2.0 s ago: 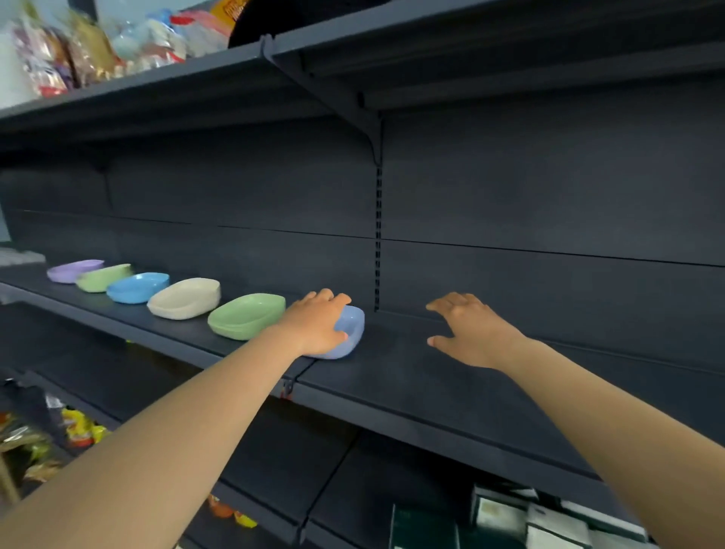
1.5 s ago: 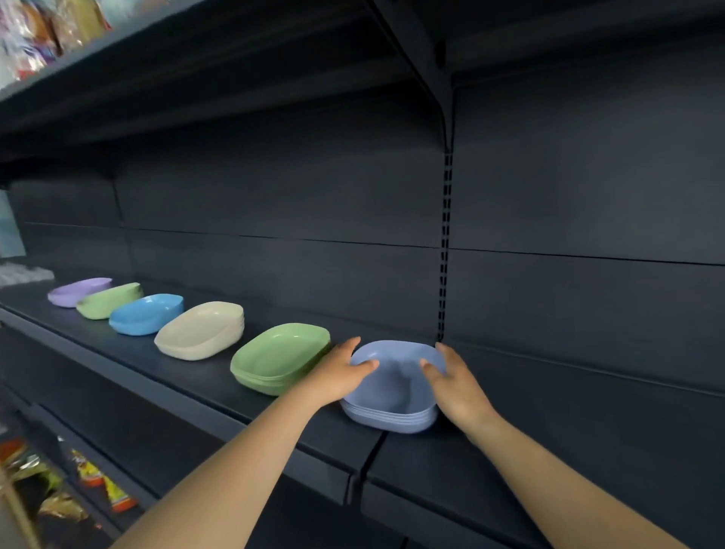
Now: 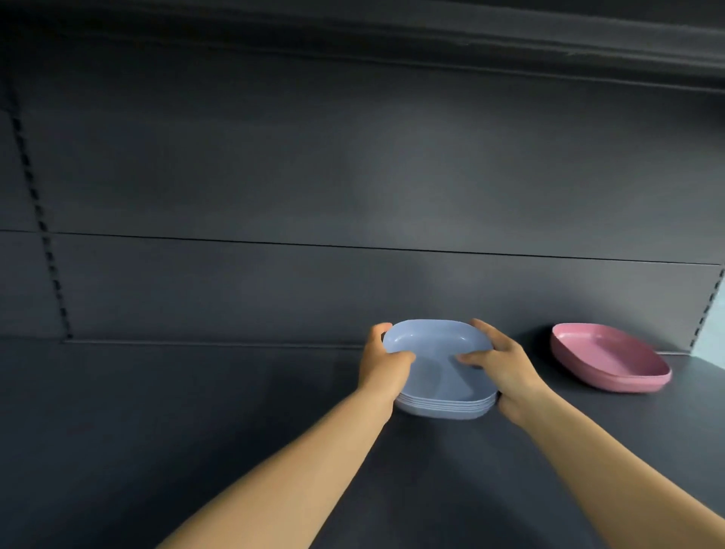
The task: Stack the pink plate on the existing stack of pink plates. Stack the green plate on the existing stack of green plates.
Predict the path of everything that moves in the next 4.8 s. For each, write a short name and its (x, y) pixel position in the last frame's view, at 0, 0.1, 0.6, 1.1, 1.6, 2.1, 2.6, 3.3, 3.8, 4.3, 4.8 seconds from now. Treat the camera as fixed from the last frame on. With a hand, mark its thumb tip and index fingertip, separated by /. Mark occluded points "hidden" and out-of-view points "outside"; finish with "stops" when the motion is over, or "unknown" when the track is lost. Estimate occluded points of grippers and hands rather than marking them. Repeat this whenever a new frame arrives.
periwinkle plate stack: (441, 368) (469, 364) (508, 355) (504, 355) (504, 353) (514, 351) stops
left hand: (406, 355)/(397, 323) (436, 353)/(427, 323) (484, 341)/(468, 320) (483, 340)/(465, 319) (484, 340)/(461, 319) (292, 348)/(299, 308) outside outside outside outside outside
right hand: (458, 357)/(467, 319) (484, 352)/(489, 317) (519, 350)/(516, 326) (518, 349)/(510, 325) (518, 338)/(512, 309) (371, 336)/(365, 291) outside outside outside outside outside

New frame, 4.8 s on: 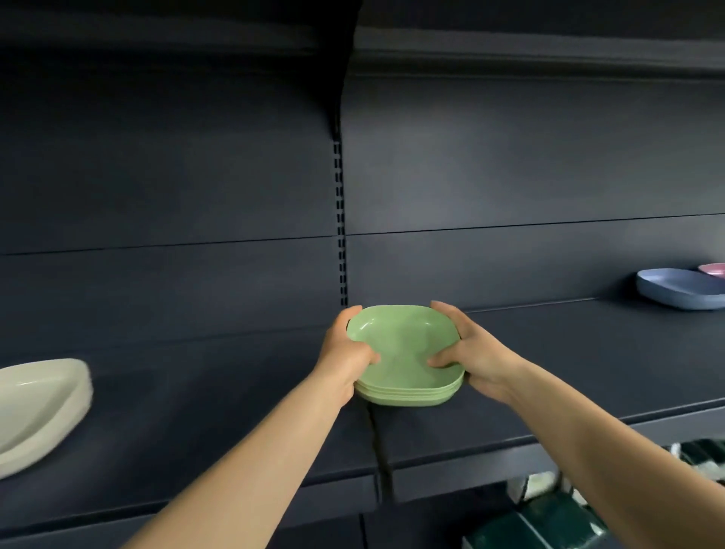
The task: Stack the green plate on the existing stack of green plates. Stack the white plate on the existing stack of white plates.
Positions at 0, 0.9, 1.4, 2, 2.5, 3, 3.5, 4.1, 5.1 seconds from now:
large green plate stack: (406, 354) (620, 300) (614, 299) (620, 297) stops
off-white plate stack: (32, 413) (32, 413) (32, 413) (32, 413) (32, 413) (32, 413) (32, 413) (6, 423) (75, 415)
left hand: (374, 359)/(365, 308) (599, 303)/(575, 274) (598, 304)/(574, 279) (599, 303)/(572, 280) (556, 281)/(533, 265) (375, 329)/(358, 294) outside/(5, 372) outside (44, 412)/(58, 360)
right hand: (427, 364)/(425, 304) (636, 309)/(620, 281) (627, 307)/(609, 282) (630, 302)/(619, 287) (603, 278)/(587, 257) (440, 333)/(419, 285) (150, 388)/(152, 328) (21, 382)/(72, 340) (115, 413)/(127, 342)

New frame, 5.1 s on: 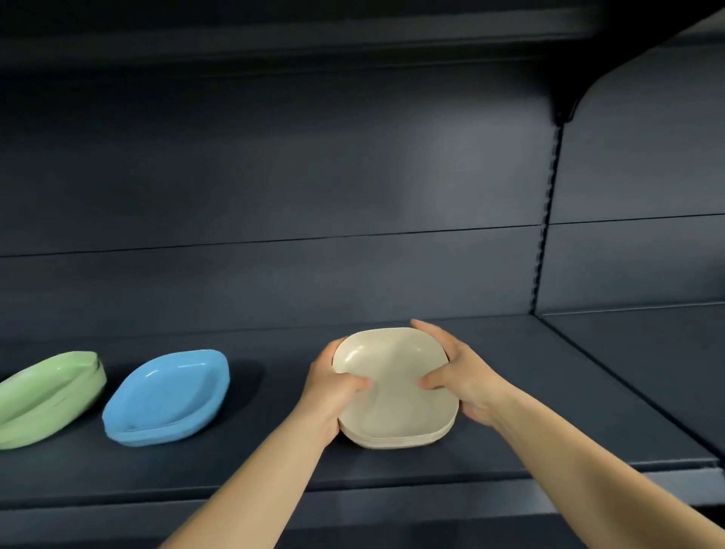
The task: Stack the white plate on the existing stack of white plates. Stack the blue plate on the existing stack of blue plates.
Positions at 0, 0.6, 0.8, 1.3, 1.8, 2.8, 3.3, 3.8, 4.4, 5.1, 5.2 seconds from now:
off-white plate stack: (395, 386) outside outside outside outside outside stops
bright blue plate stack: (168, 396) (168, 396) (168, 396) (168, 396) (168, 396) (168, 396) (168, 396) (168, 396) (168, 396) (239, 366) (276, 358)
left hand: (365, 381)/(361, 337) outside/(704, 277) outside outside outside/(720, 277) outside/(708, 274) (665, 298)/(635, 266) (410, 367)/(389, 323) (169, 363)/(151, 332) (223, 358)/(205, 318) (259, 349)/(249, 311)
right hand: (421, 387)/(409, 324) outside outside outside outside outside outside/(704, 249) (505, 342)/(485, 287) (219, 360)/(230, 326) (263, 368)/(264, 320) (300, 361)/(299, 314)

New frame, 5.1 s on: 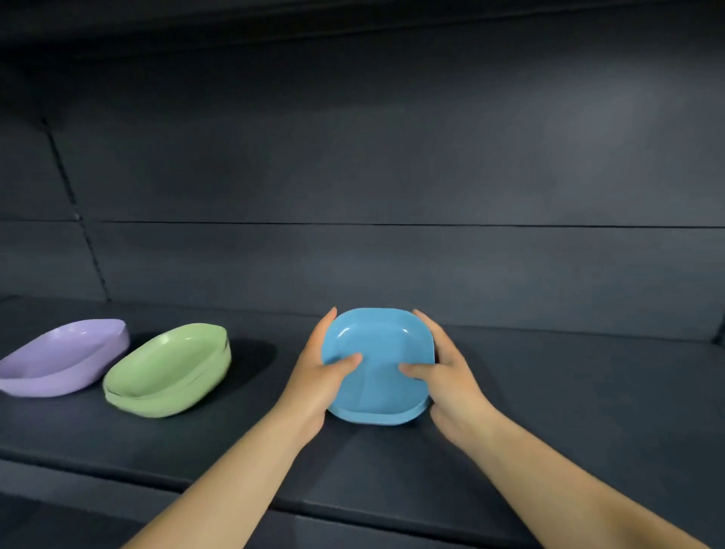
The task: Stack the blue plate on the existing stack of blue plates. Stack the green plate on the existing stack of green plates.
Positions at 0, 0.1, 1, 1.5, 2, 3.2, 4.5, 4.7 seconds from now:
bright blue plate stack: (378, 366) (422, 362) outside outside outside outside stops
left hand: (358, 353)/(339, 305) (400, 349)/(389, 303) outside outside outside (656, 355)/(637, 298) (173, 346)/(175, 320) (166, 355)/(171, 321)
right hand: (404, 371)/(406, 315) (450, 369)/(451, 314) outside outside outside outside (196, 343)/(219, 322) (204, 356)/(223, 327)

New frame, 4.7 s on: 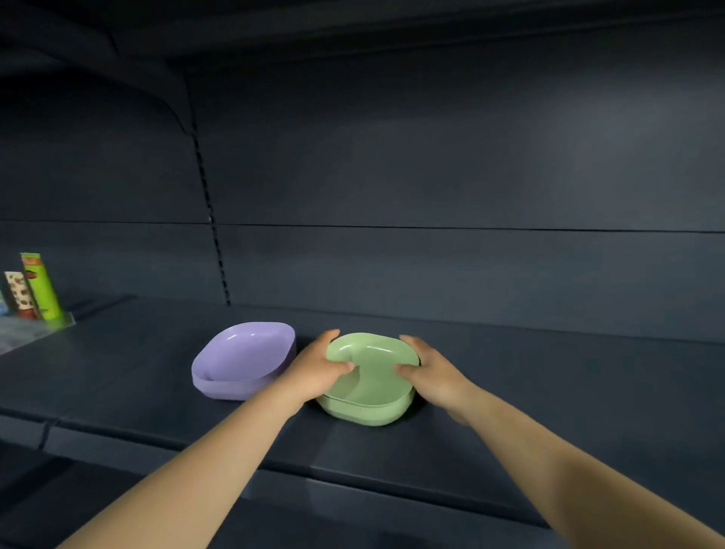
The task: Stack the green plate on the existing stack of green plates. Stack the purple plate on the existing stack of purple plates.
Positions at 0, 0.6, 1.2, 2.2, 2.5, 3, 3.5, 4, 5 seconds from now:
small green plate stack: (368, 378) (459, 381) outside outside outside outside stops
left hand: (353, 362)/(340, 327) (431, 379)/(433, 346) outside outside outside outside outside outside (300, 348)/(289, 308)
right hand: (395, 364)/(397, 335) (482, 385)/(484, 333) outside outside outside outside outside outside (406, 346)/(400, 298)

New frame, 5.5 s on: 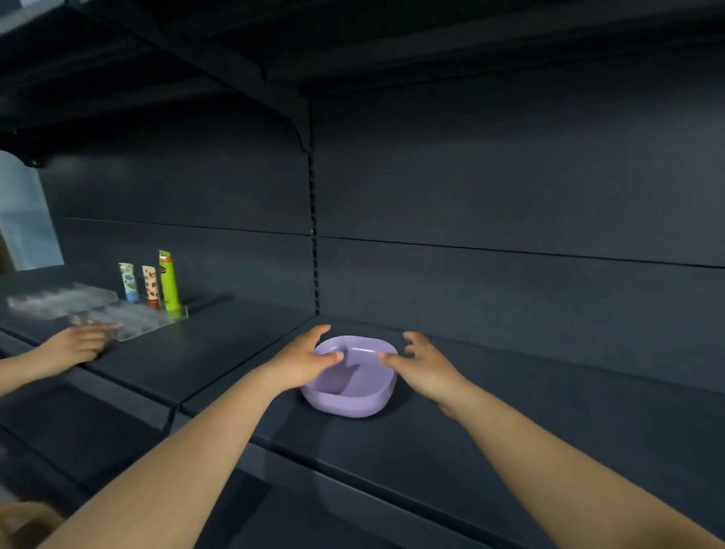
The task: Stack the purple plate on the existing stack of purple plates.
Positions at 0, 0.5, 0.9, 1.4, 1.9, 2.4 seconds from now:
purple plate stack: (350, 375) (374, 375) (574, 410) outside hidden hidden
left hand: (344, 352)/(331, 322) (359, 364)/(361, 335) (524, 373)/(520, 346) outside unknown
right hand: (380, 353)/(403, 330) (409, 369)/(420, 339) (602, 394)/(608, 366) outside unknown

